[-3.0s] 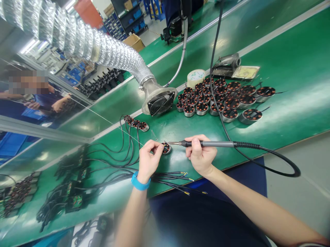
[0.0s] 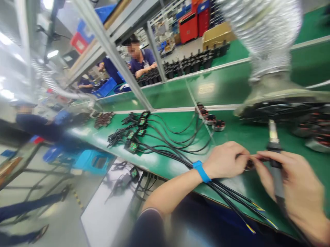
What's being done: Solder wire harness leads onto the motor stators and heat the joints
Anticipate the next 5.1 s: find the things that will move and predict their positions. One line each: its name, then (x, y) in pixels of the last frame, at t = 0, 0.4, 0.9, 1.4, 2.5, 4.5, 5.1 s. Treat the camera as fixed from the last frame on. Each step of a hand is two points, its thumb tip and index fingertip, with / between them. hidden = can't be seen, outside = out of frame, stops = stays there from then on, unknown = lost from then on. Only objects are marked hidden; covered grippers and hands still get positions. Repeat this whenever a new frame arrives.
soldering iron: hidden outside outside outside (302, 183) hidden (268, 165)
copper-wound motor stator: (249, 163) (252, 165) (252, 165) (252, 165) (252, 165) hidden (263, 162)
black wire harness: (178, 155) (182, 153) (187, 153) (186, 153) (185, 153) hidden (186, 149)
thin silver solder wire: (195, 103) (189, 81) (191, 89) (191, 88) (191, 91) hidden (191, 85)

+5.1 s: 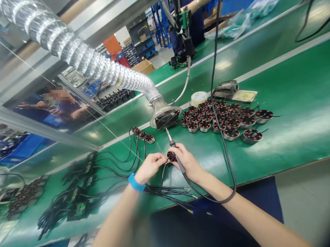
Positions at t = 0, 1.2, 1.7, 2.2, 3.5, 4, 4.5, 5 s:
copper-wound motor stator: (171, 156) (164, 159) (162, 161) (163, 161) (165, 159) (166, 159) (166, 158) (152, 145)
black wire harness: (121, 178) (77, 210) (56, 231) (73, 214) (108, 190) (107, 187) (107, 188) (106, 191)
thin silver solder wire: (103, 125) (105, 116) (104, 118) (112, 122) (103, 119) (102, 122) (101, 121) (113, 116)
left hand: (171, 159)/(168, 164) (165, 159)/(162, 160) (161, 160)/(161, 162) (162, 161)/(162, 164) (165, 164)/(164, 161) (165, 162)/(162, 163) (163, 160)/(161, 165) (152, 143)/(153, 146)
right hand: (175, 160)/(167, 152) (167, 164)/(163, 154) unknown

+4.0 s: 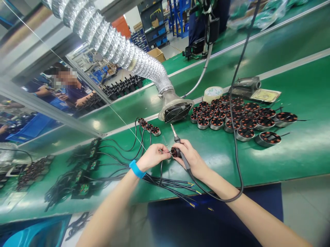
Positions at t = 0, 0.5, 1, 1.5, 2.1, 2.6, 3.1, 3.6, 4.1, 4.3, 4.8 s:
soldering iron: (181, 152) (181, 152) (183, 150) (302, 135) (284, 147) (258, 140) (259, 154) (248, 162) (206, 162) (202, 161) (204, 159)
copper-wound motor stator: (175, 152) (176, 152) (161, 136) (166, 137) stops
copper-wound motor stator: (245, 134) (245, 134) (245, 134) (245, 134) (245, 134) (245, 136) (239, 152) (226, 156) (190, 158) (187, 158) (186, 157)
black wire harness: (121, 173) (121, 173) (123, 169) (134, 172) stops
thin silver solder wire: (111, 108) (109, 107) (121, 103) (141, 121) (141, 114) (142, 108) (142, 101) (139, 117) (118, 121) (121, 116) (119, 105)
left hand: (172, 155)/(168, 156) (170, 154)/(167, 158) (158, 135)/(159, 138) (174, 148)/(172, 141) (156, 145)/(154, 149) (214, 143)/(213, 148) (222, 135)/(219, 138) (229, 161)/(219, 167) (182, 159)/(182, 165) (186, 157)/(184, 163) (192, 148)/(188, 155)
right hand: (176, 155)/(172, 148) (176, 155)/(172, 147) (171, 152)/(171, 140) (252, 120)/(238, 108) (270, 144)/(263, 133) (251, 140)/(244, 130) (249, 157)/(242, 148) (231, 160)/(237, 149) (191, 164)/(198, 150) (188, 163)/(193, 151) (189, 163)/(195, 149)

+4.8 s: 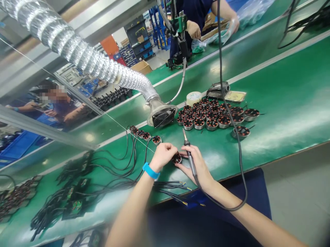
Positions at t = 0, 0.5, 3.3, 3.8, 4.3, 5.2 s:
black wire harness: hidden hidden (129, 181) (123, 187) (118, 192) (134, 179)
thin silver solder wire: (108, 115) (110, 120) (89, 133) (84, 134) (76, 148) (114, 128)
left hand: (179, 148)/(177, 155) (184, 156)/(175, 162) (122, 180)/(123, 182) (117, 191)/(119, 188) (102, 202)/(104, 196) (145, 181)/(144, 185)
right hand: (178, 163)/(181, 149) (177, 163)/(180, 149) (170, 159)/(175, 146) unknown

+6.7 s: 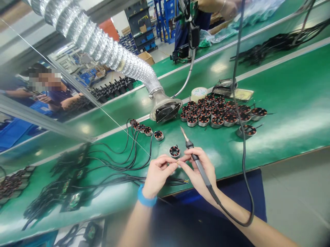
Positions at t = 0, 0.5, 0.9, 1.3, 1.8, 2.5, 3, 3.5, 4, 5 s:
soldering iron: (197, 163) (188, 167) (187, 160) (189, 159) (208, 161) (209, 160) (209, 157) (210, 158) (191, 151) (181, 152)
thin silver solder wire: (106, 114) (103, 113) (105, 112) (105, 114) (107, 115) (109, 116) (110, 117) (111, 118) (110, 117) (113, 108)
left hand: (179, 164)/(179, 165) (172, 158)/(171, 162) (176, 163)/(178, 166) (175, 161)/(173, 165) (169, 153)/(168, 157) (169, 152)/(169, 157) (169, 152)/(169, 157) (169, 152)/(169, 156) (169, 152)/(168, 156) (171, 152)/(170, 154)
right hand: (180, 161)/(185, 154) (176, 163)/(176, 160) (176, 158)/(174, 153) (176, 158)/(175, 151) (196, 153)/(191, 152) (193, 153)/(188, 154) (194, 151)/(189, 153) (196, 151)/(190, 153) (182, 152)/(180, 140) (175, 151)/(170, 144)

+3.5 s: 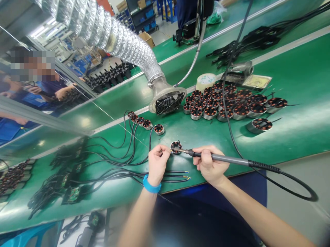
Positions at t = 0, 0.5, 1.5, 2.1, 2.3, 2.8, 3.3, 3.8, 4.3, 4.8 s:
soldering iron: (218, 157) (195, 148) (184, 150) (193, 152) (215, 161) (218, 166) (221, 163) (192, 155) (185, 150) (184, 151)
thin silver solder wire: (103, 110) (103, 109) (105, 100) (107, 99) (106, 99) (106, 100) (107, 100) (108, 100) (107, 97) (106, 100)
right hand: (202, 149)/(194, 151) (185, 148)/(183, 136) (178, 149)/(172, 141) (184, 150)/(182, 141) (196, 152)/(195, 146) (196, 156)/(193, 153) (201, 154)/(198, 151) (183, 150)/(179, 144) (178, 149)/(172, 143) (179, 150)/(171, 143)

